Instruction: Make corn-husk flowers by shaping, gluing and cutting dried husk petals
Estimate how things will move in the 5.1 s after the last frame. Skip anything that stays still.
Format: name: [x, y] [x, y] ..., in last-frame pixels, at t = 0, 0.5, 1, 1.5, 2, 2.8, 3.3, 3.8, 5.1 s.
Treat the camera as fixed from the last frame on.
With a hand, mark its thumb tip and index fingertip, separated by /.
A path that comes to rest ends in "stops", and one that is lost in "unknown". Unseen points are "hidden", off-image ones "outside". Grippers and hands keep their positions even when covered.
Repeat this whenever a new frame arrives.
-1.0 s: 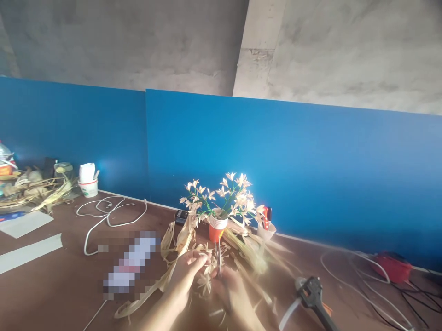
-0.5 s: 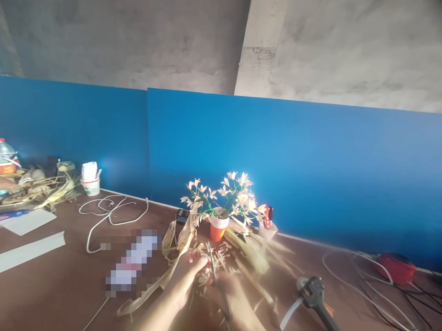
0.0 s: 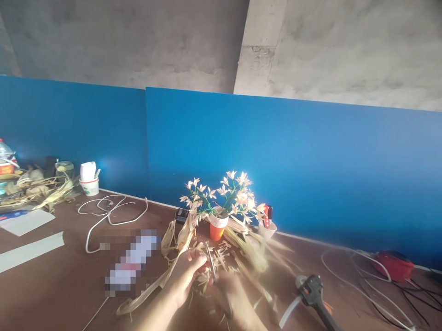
metal scissors: [212, 267] [212, 268] [225, 260] [225, 262] [220, 263] [213, 267] [213, 268] [213, 269] [244, 268]
small corn-husk petal: [207, 258] [203, 252] [211, 266] [214, 267] [213, 260] [208, 259] [207, 259] [206, 255] [212, 261]
left hand: [209, 256]/[203, 261] [209, 257]/[202, 260] [219, 273]/[213, 275] [223, 275]/[215, 278] [213, 256]/[210, 262] [210, 256]/[203, 260] [209, 256]/[203, 260] [209, 256]/[202, 261] [215, 261]/[210, 261]
right hand: [204, 285]/[202, 288] [204, 290]/[204, 295] [210, 269]/[216, 274] [210, 272]/[219, 282] [208, 274]/[211, 280] [199, 291]/[200, 292] [202, 290]/[208, 296] [203, 284]/[212, 301] [250, 281]/[245, 272]

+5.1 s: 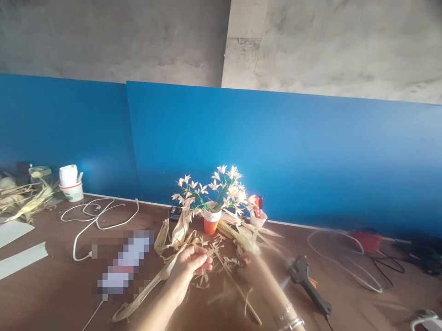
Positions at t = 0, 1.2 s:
small corn-husk petal: [207, 255] [204, 246]
right hand: [244, 269]/[239, 261] [233, 269]/[230, 269]

